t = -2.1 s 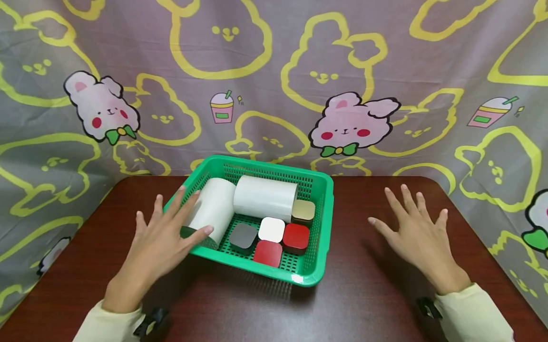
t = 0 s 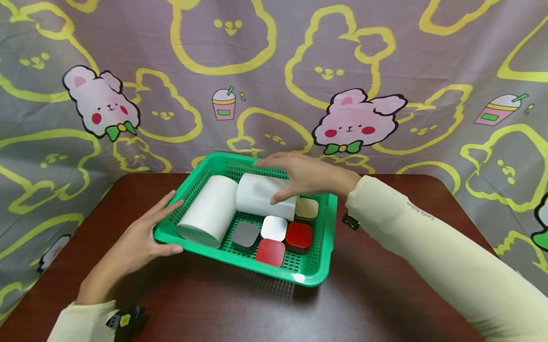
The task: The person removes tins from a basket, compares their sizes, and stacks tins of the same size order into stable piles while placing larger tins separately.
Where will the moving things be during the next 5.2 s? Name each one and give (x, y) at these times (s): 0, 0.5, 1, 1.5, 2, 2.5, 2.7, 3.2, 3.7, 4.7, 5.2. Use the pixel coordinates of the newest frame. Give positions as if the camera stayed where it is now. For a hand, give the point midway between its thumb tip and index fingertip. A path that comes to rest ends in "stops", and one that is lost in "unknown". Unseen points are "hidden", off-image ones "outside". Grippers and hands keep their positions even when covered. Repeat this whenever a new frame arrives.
right hand: (262, 185) (255, 196) (250, 202) (247, 206) (246, 201) (246, 202) (245, 201) (246, 198) (249, 195) (252, 184) (253, 180)

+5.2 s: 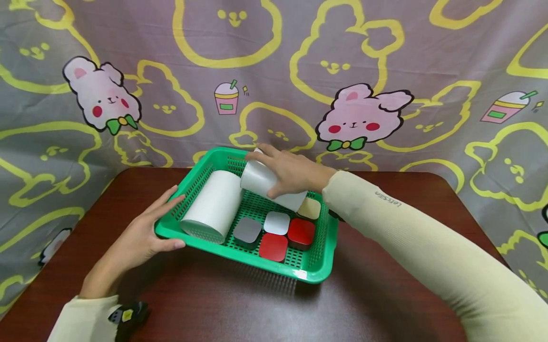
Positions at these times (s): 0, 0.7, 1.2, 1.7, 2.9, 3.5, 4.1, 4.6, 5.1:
large white cylindrical tin: (272, 183) (278, 168) (299, 149) (336, 136) (368, 156) (364, 164) (364, 169) stops
right hand: (256, 176) (261, 165) (288, 150) (332, 138) (363, 147) (362, 154) (361, 159) (362, 163) (366, 167)

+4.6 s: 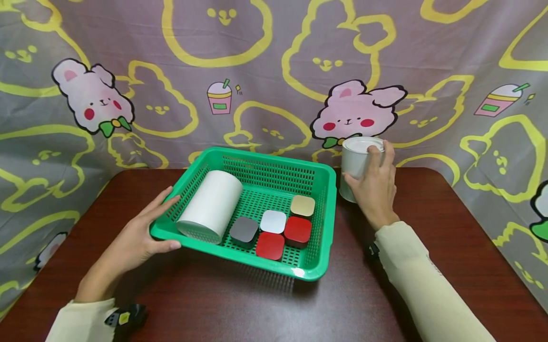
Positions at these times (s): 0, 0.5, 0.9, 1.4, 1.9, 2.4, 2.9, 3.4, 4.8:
right hand: (357, 160) (361, 163) (362, 165) (363, 167) (362, 165) (362, 164) (364, 162) (366, 160) (326, 165)

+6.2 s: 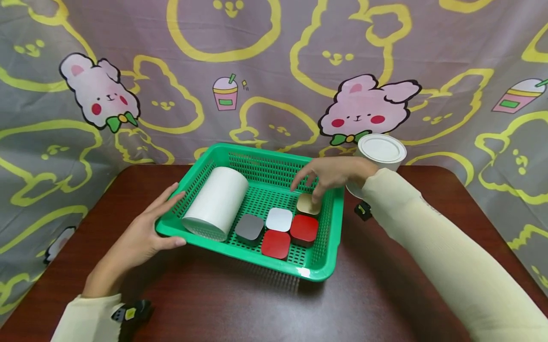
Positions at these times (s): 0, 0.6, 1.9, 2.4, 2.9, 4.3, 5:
small gold square tin: (308, 205) (306, 205) (300, 204) (300, 203) (299, 202) (315, 179) (356, 185)
right hand: (302, 198) (301, 207) (297, 211) (298, 208) (298, 207) (313, 179) (353, 185)

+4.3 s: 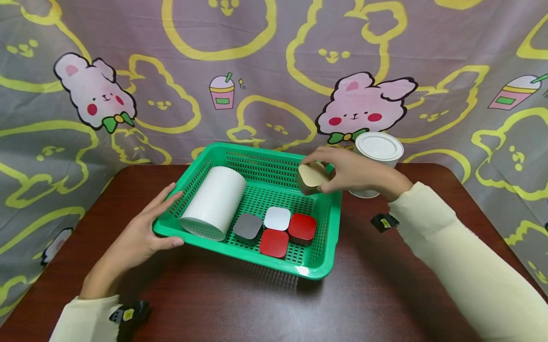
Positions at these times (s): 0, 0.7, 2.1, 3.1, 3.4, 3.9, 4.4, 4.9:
small gold square tin: (313, 178) (354, 183) (402, 218) (396, 224) stops
right hand: (310, 177) (350, 183) (400, 216) (394, 222) (393, 222) (392, 221) (394, 219) (400, 212)

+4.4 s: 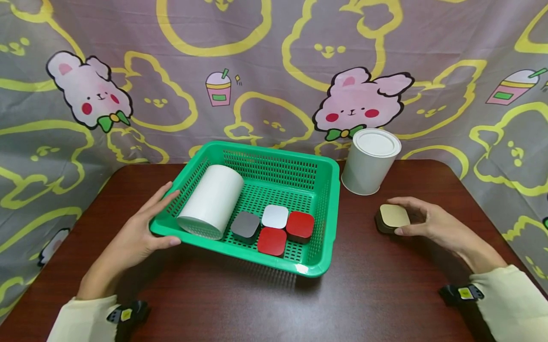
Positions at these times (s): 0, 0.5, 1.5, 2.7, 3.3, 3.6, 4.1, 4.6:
right hand: (392, 216) (398, 209) (358, 193) (295, 212) (293, 221) (293, 225) stops

